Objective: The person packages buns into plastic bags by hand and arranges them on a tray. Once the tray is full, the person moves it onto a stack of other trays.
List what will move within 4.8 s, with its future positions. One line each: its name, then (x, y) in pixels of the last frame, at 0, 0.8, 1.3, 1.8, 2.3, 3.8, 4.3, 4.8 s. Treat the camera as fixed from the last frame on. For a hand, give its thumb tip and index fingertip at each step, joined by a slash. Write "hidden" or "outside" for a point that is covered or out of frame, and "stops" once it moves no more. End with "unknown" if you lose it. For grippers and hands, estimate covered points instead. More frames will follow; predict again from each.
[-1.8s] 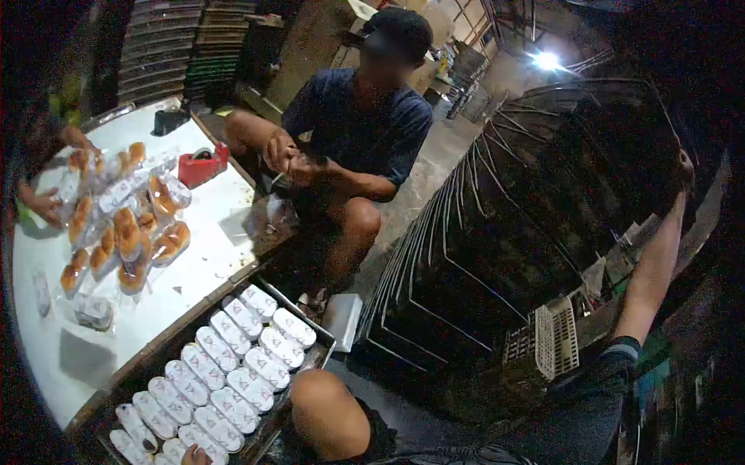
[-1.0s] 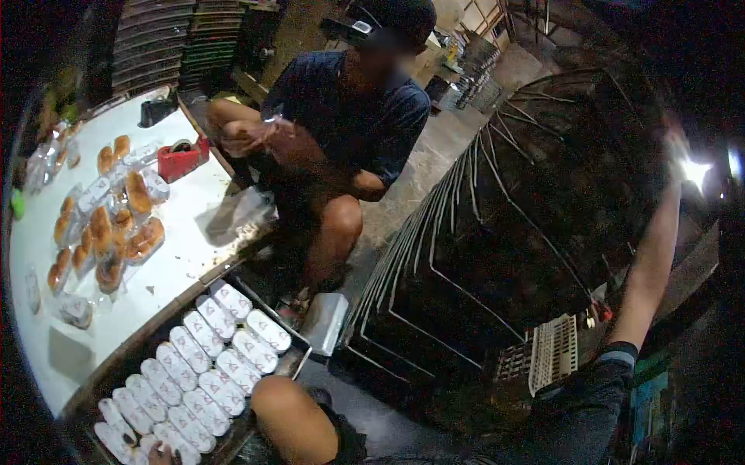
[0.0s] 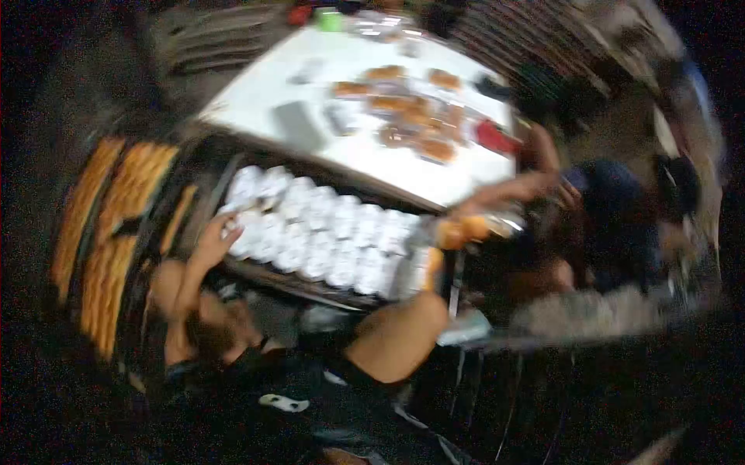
metal baking tray: (122, 242) (116, 243) (125, 259) (116, 256) (167, 271) hidden hidden hidden
left hand: (237, 230)/(232, 212) (133, 262)/(130, 262) (138, 291)/(138, 295) (96, 351)/(97, 355) (52, 317)/(50, 319) unknown
right hand: (686, 352)/(692, 350) (292, 238)/(288, 226) (177, 243)/(171, 228) (146, 245)/(155, 224) (191, 247)/(242, 217) unknown

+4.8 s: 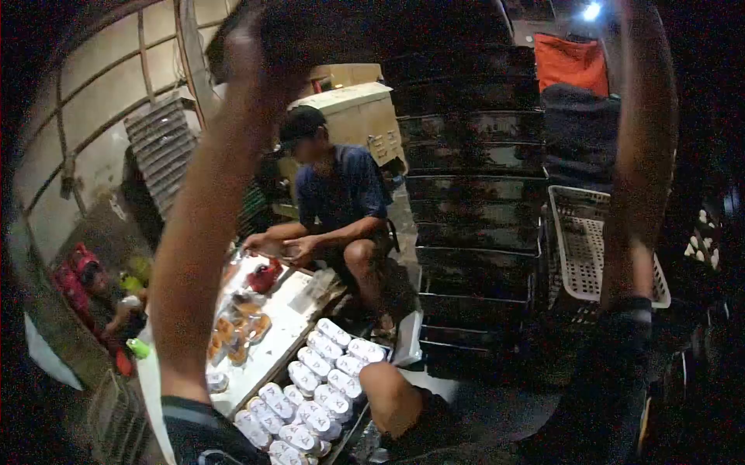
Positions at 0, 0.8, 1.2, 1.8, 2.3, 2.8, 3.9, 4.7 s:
metal baking tray: (384, 29) (411, 69) hidden hidden hidden hidden hidden hidden
stack of clear plastic bags: (208, 413) (208, 413) (208, 413) (208, 413) (195, 420) (276, 457) (299, 426) (318, 385)
left hand: (284, 25)/(299, 4) (323, 435)/(330, 436) (318, 442)/(320, 441) outside outside outside (321, 442)/(306, 435) (319, 441)/(311, 428)
right hand: outside (411, 26)/(435, 5) (274, 257)/(268, 248) (211, 413)/(213, 403) (210, 425)/(210, 412) (291, 458)/(295, 455) (313, 429)/(309, 425) (326, 401)/(329, 400)

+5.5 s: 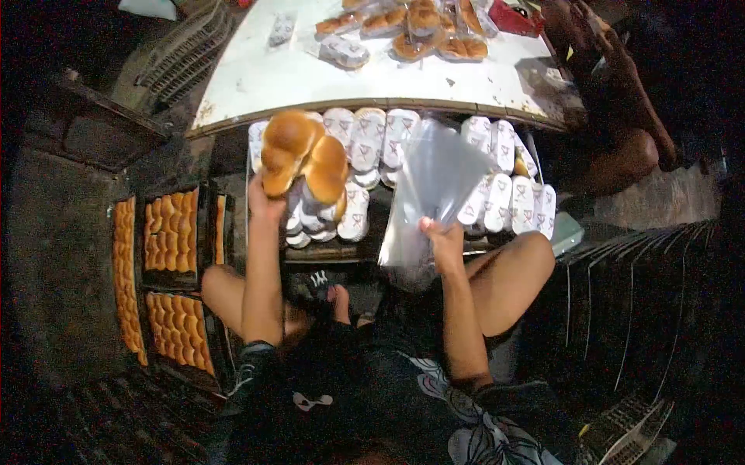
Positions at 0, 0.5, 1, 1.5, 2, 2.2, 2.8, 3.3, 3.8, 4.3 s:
stack of clear plastic bags: (431, 195) (447, 208) (422, 177) (444, 169) (389, 196) (386, 198) (365, 198) stops
cluster of buns in paper liners: (303, 157) (291, 184) stops
double bun in paper liner: hidden hidden hidden (366, 213) (279, 148) (247, 169) stops
double bun in paper liner: hidden hidden hidden hidden hidden (439, 183) (439, 183) (439, 183) (392, 205) (378, 271)
clear plastic bag: hidden hidden hidden hidden hidden hidden (396, 249) (297, 244) (307, 203) (287, 202)
left hand: (264, 169)/(273, 162) (258, 200)/(250, 195) (429, 228)/(408, 209) (371, 224)/(360, 202) (333, 197)/(290, 175) (397, 264)/(388, 242) (400, 255)/(400, 249) (282, 226)/(289, 217) (309, 191)/(308, 185) (270, 198)/(289, 182)
right hand: (428, 220)/(430, 223) (445, 228)/(448, 225) (414, 210)/(417, 206) (445, 187)/(446, 184) (400, 211)/(408, 197) (391, 207)/(424, 197) (406, 267)/(406, 256) (334, 243)/(340, 218) (396, 212)/(399, 199) (396, 267)/(374, 262)

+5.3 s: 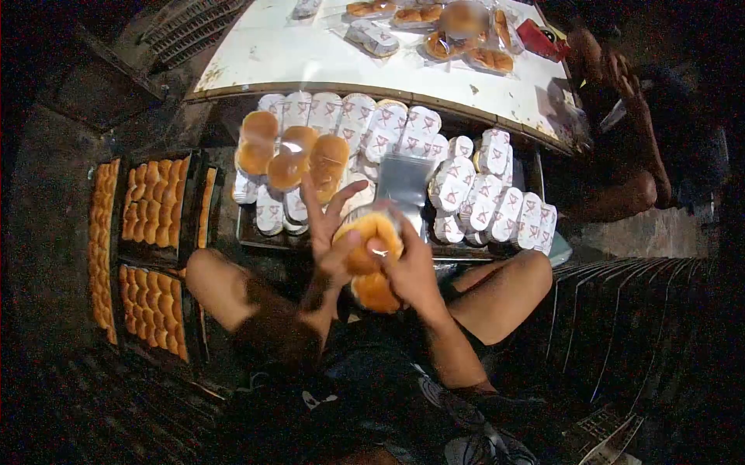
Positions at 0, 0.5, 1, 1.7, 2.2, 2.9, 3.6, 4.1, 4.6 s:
double bun in paper liner: (372, 258) (357, 230) (440, 78) hidden hidden hidden hidden hidden hidden
double bun in paper liner: (451, 184) (451, 184) (451, 184) (451, 184) (455, 178) (380, 241) (353, 263) (356, 238) (345, 214)
clear plastic bag: (349, 203) (342, 203) (441, 76) hidden hidden hidden hidden hidden hidden
clear plastic bag: hidden hidden hidden (401, 220) (299, 209) (278, 199) (331, 210) (340, 209) (343, 211)
left hand: (366, 233)/(316, 179) (350, 243)/(360, 225) (393, 254)/(391, 233) (413, 255)/(411, 248) (285, 211)/(285, 198) (251, 199)/(271, 185) (336, 227)/(313, 182) (343, 245)/(364, 226) (365, 251)/(369, 239)
right hand: (377, 237)/(391, 216) (366, 259)/(387, 229) (422, 106)/(441, 86) (428, 236)/(419, 243) (426, 181)/(468, 169) (405, 225)/(389, 216) (359, 228)/(374, 218) (362, 248)/(397, 215) (372, 250)/(384, 221)

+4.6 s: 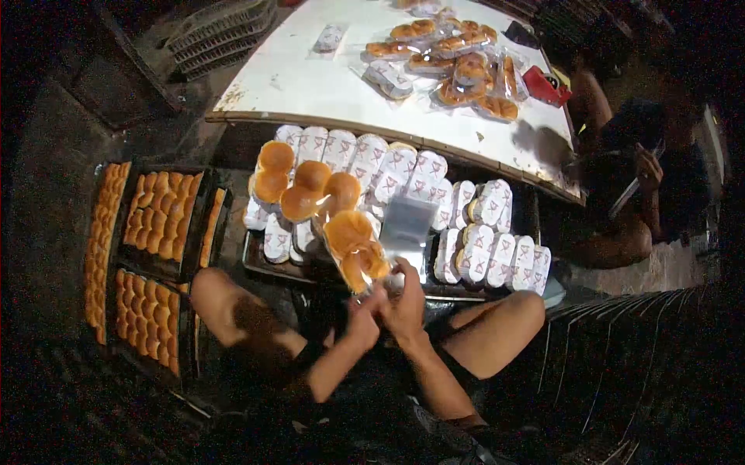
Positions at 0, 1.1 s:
left hand: (372, 286)/(376, 275) (395, 288)/(391, 273)
right hand: (379, 286)/(393, 259) (430, 260)/(412, 244)

